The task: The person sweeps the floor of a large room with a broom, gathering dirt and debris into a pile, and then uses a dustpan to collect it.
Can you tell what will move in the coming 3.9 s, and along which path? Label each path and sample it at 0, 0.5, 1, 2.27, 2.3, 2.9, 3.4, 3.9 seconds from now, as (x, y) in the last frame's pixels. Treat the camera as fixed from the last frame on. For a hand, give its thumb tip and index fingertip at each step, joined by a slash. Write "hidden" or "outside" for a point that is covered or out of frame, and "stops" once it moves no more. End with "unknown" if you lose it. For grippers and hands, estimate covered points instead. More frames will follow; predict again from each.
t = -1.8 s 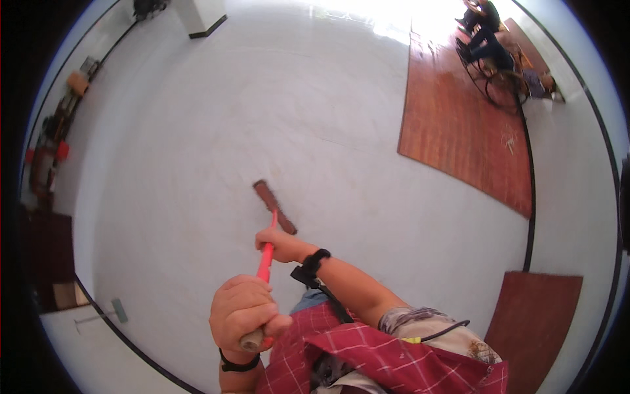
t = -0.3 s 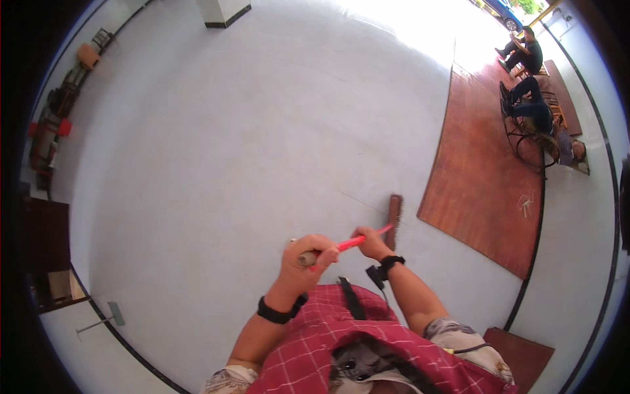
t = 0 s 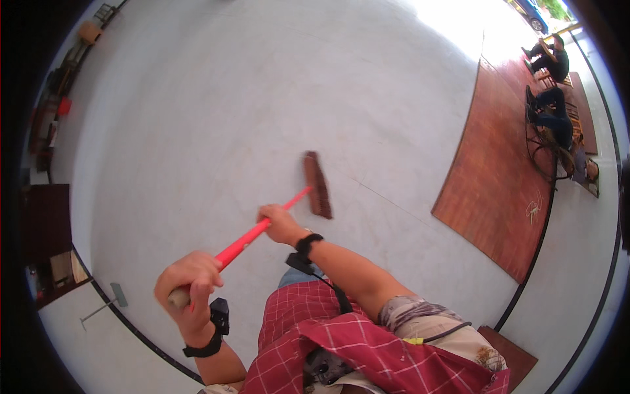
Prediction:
broom with red handle and brown bristles: (285, 207) (330, 158) (373, 122) (446, 87) (446, 85) (353, 4) (368, 36) (227, 15)
left hand: (207, 276)/(204, 281) (329, 266)/(301, 249) (314, 86)/(311, 96) (427, 47)/(427, 48) (422, 41)/(421, 42) outside outside outside
right hand: (265, 223)/(262, 222) (311, 185)/(308, 184) (340, 152)/(338, 151) (424, 109)/(423, 109) (421, 105)/(419, 105) (309, 42)/(309, 40) (354, 77)/(351, 77) (226, 70)/(225, 66)

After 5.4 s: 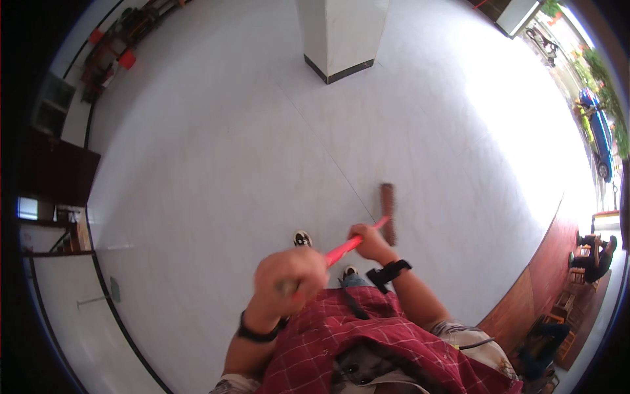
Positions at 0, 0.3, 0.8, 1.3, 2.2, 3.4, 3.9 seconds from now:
broom with red handle and brown bristles: (369, 230) (344, 202) (243, 126) (337, 91) (341, 42) (250, 39) (221, 9)
left hand: (319, 274)/(320, 280) (277, 198)/(277, 200) (229, 155)/(214, 140) (285, 64)/(284, 66) (304, 33)/(304, 31) (216, 8)/(213, 9) outside
right hand: (353, 241)/(352, 240) (334, 216)/(333, 214) (255, 170)/(255, 168) (332, 123)/(331, 121) (349, 72)/(347, 71) (259, 70)/(258, 70) (228, 39)/(227, 36)

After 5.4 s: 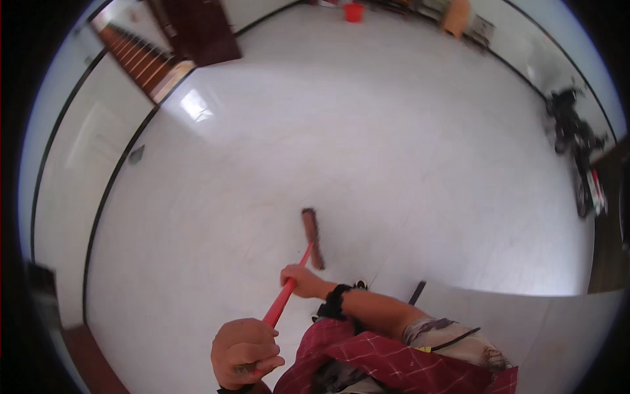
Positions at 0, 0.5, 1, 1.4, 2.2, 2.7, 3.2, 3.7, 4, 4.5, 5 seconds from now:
broom with red handle and brown bristles: (300, 266) (243, 356) (269, 313) (256, 320) (199, 362) (169, 355) (158, 319) (146, 316) (141, 341) (145, 316) (127, 343)
left hand: (288, 357)/(272, 351) (270, 371)/(263, 373) (278, 357)/(271, 357) outside outside (167, 391)/(167, 393) (133, 330)/(132, 331) (123, 369)/(130, 372) (137, 348)/(132, 347) (127, 347)/(125, 347) (115, 350)/(114, 354)
right hand: (287, 285)/(285, 284) (267, 355)/(265, 356) (300, 301)/(298, 301) (288, 320)/(285, 319) (236, 361)/(236, 359) (203, 367)/(202, 366) (195, 328)/(194, 328) (180, 332)/(178, 331) (165, 352)/(164, 351) (176, 314)/(175, 313) (153, 356)/(152, 356)

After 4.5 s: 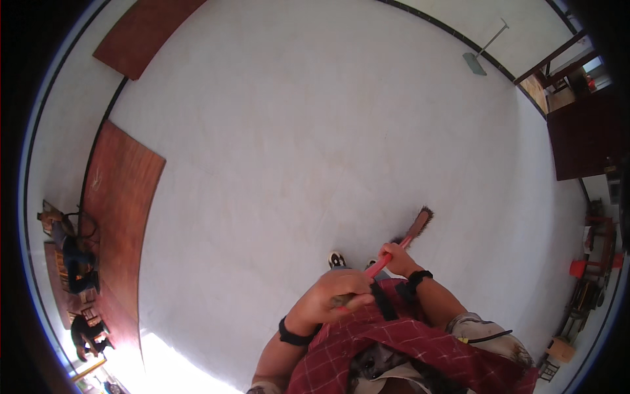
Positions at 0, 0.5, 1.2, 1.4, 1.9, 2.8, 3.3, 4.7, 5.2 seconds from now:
broom with red handle and brown bristles: (396, 250) (293, 177) (411, 167) (429, 179) (323, 109) (356, 157) (287, 86) (374, 83) (407, 105)
left hand: (369, 304)/(368, 300) (339, 274)/(325, 275) (468, 201)/(459, 190) (435, 180)/(430, 172) (286, 121)/(265, 127) (264, 170)/(262, 168) (331, 94)/(325, 83) (418, 98)/(400, 94) (475, 131)/(473, 121)
right hand: (380, 256)/(381, 256) (271, 210)/(272, 209) (385, 198)/(388, 196) (397, 204)/(399, 201) (273, 149)/(275, 146) (344, 193)/(346, 192) (270, 126)/(272, 125) (333, 119)/(333, 115) (374, 143)/(374, 143)

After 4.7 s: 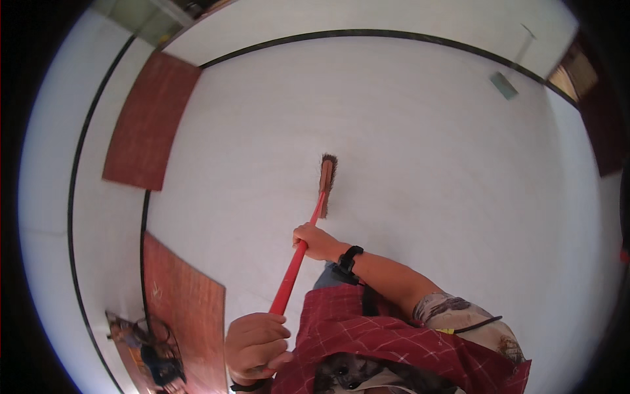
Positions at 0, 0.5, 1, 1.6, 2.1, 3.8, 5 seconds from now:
broom with red handle and brown bristles: (311, 225) (367, 224) (461, 183) (462, 144) (508, 167) (525, 290) (528, 206)
left hand: (300, 356)/(284, 346) (435, 306)/(427, 303) (450, 279)/(435, 265) (542, 212)/(539, 199) (538, 210)/(534, 203) (543, 358)/(545, 353) (570, 262)/(569, 256)
right hand: (298, 246)/(296, 244) (350, 257)/(350, 256) (432, 225)/(433, 223) (437, 181)/(439, 179) (465, 195)/(468, 192) (491, 293)/(494, 293) (500, 229)/(503, 229)

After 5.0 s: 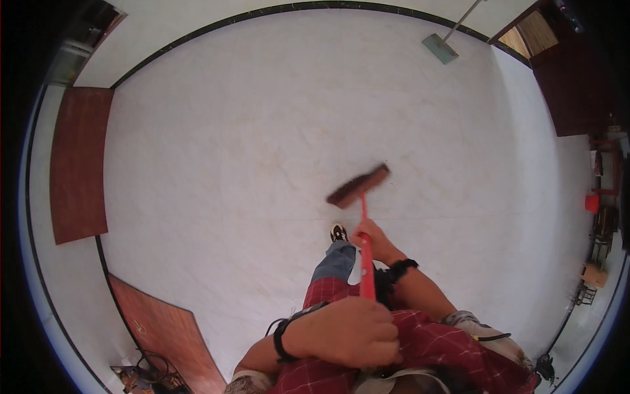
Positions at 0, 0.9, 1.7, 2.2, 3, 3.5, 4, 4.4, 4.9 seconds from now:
broom with red handle and brown bristles: (364, 222) (372, 130) (451, 110) (429, 76) (495, 65) (553, 170) (552, 105) (561, 136) (568, 246)
left hand: (387, 355)/(383, 348) (433, 256)/(434, 247) (484, 181)/(472, 160) (462, 113)/(466, 99) (530, 101)/(534, 92) (583, 139)/(580, 136) (579, 125)/(584, 122) (584, 119)/(588, 119) (607, 193)/(607, 196)
right hand: (353, 239)/(359, 239) (336, 161)/(341, 161) (391, 134)/(397, 135) (391, 109)/(396, 110) (451, 69)/(453, 70) (512, 168)/(514, 171) (513, 90)/(515, 90) (528, 128)/(529, 131) (543, 221)/(541, 226)

